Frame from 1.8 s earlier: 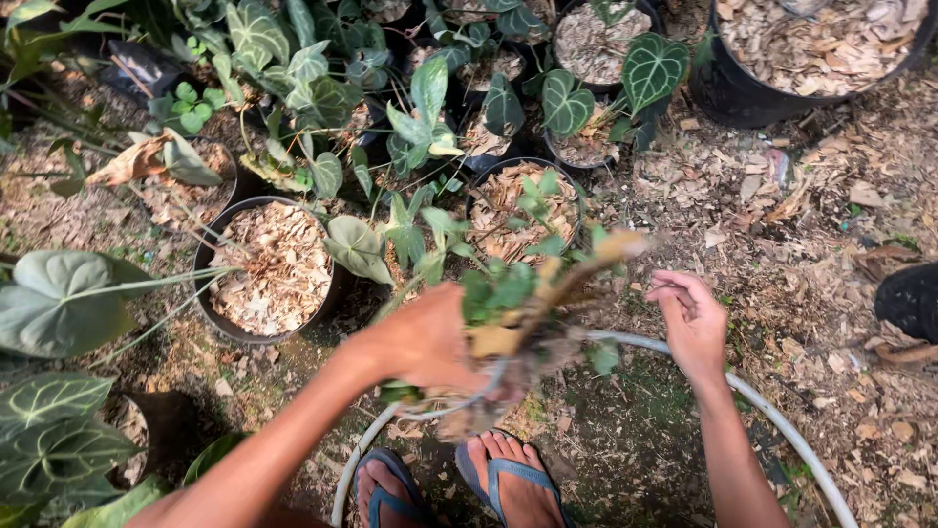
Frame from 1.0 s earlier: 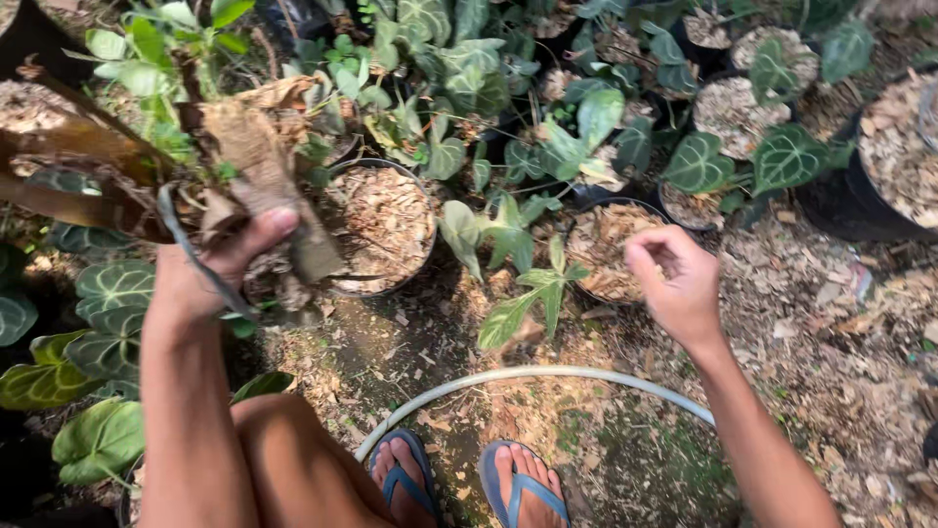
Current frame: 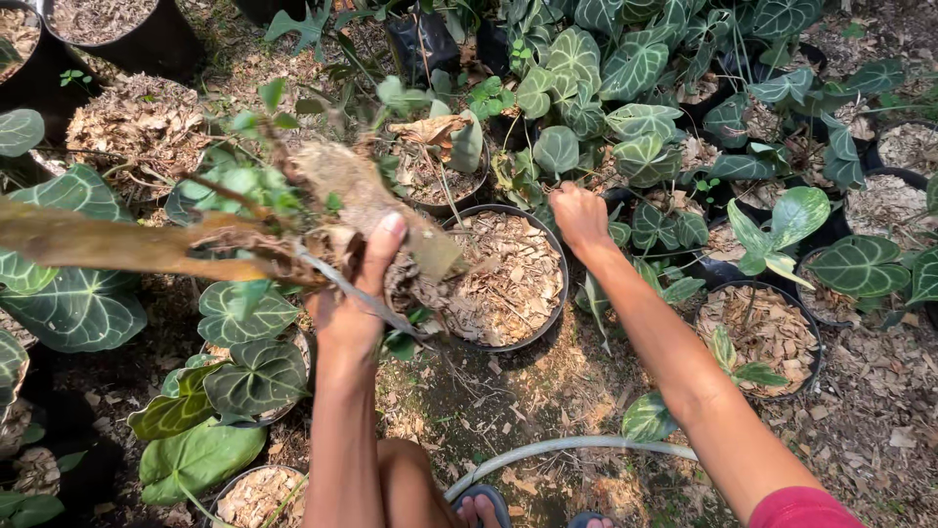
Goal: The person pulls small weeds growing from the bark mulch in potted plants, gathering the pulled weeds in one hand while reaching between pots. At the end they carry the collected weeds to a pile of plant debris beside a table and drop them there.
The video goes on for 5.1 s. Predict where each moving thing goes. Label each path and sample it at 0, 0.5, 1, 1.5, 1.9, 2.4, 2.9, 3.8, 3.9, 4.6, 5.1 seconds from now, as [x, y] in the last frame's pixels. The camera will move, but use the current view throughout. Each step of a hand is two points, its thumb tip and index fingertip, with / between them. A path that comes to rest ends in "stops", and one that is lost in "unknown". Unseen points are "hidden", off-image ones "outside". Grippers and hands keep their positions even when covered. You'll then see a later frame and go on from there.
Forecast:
bunch of green weeds and dry leaves: [319, 227] [319, 227] [332, 222] [430, 199] [453, 209] [479, 207] [323, 207] [356, 244] [348, 250] [342, 255] [329, 260]
left hand: [396, 227]/[370, 220] [387, 226]/[372, 256] [407, 220]/[387, 232] [450, 225]/[462, 212] [450, 241]/[483, 229] [480, 230]/[506, 222] [318, 218]/[354, 183] [389, 253]/[394, 239] [385, 260]/[389, 249] [383, 265]/[374, 274] [370, 271]/[363, 266]
right hand: [556, 201]/[557, 200] [581, 181]/[584, 180] [602, 193]/[608, 195] [637, 151]/[631, 166] [540, 203]/[534, 179] [548, 151]/[555, 127] [546, 111]/[540, 112] [515, 135]/[518, 88] [503, 123]/[504, 76] [497, 99]/[501, 102] [502, 75]/[508, 79]

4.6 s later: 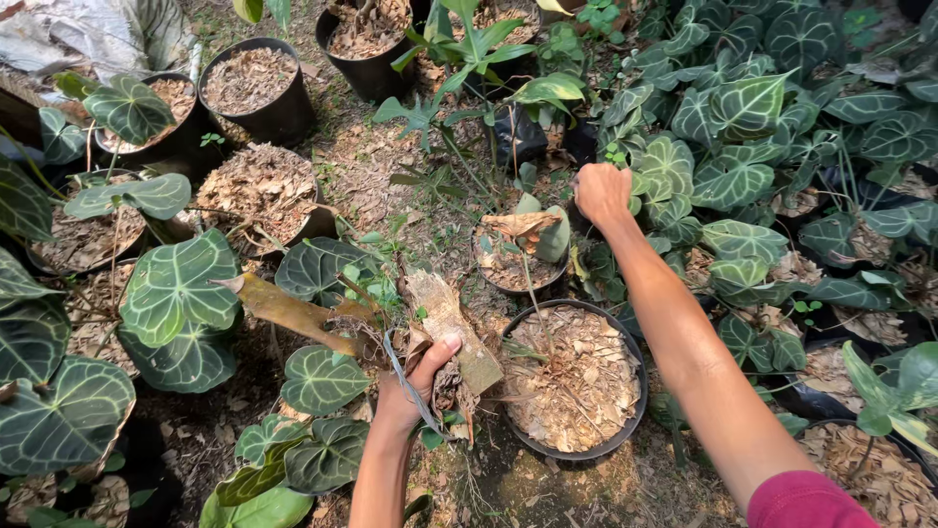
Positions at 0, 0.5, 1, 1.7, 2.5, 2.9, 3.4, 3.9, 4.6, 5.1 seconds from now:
bunch of green weeds and dry leaves: [413, 326] [400, 329] [393, 375] [389, 361] [404, 336] [424, 314] [466, 323] [464, 445] outside hidden
left hand: [451, 342]/[440, 347] [438, 346]/[430, 337] [430, 391]/[423, 367] [434, 374]/[421, 354] [450, 356]/[425, 334] [476, 334]/[464, 317] [523, 340]/[518, 323] [550, 459]/[522, 393] outside/[867, 504] unknown
right hand: [574, 181]/[578, 185] [582, 160]/[587, 164] [558, 173]/[549, 165] [558, 195]/[552, 192] [611, 155]/[604, 174] [465, 311]/[451, 269] [521, 353]/[479, 243] [550, 400]/[502, 365] outside unknown

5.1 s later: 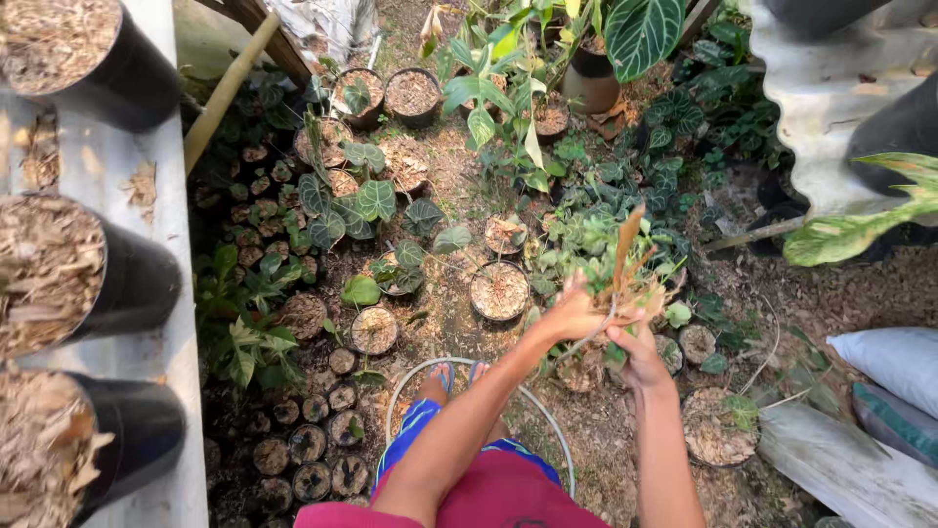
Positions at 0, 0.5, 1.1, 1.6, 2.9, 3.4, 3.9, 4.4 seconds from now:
bunch of green weeds and dry leaves: [619, 293] [553, 227] [472, 102] outside outside outside outside outside
left hand: [642, 320]/[633, 283] [580, 231]/[573, 224] [455, 117]/[434, 96] [360, 100]/[362, 89] outside outside outside outside
right hand: [607, 323]/[606, 293] [552, 238]/[549, 216] [480, 116]/[474, 106] outside outside outside outside outside

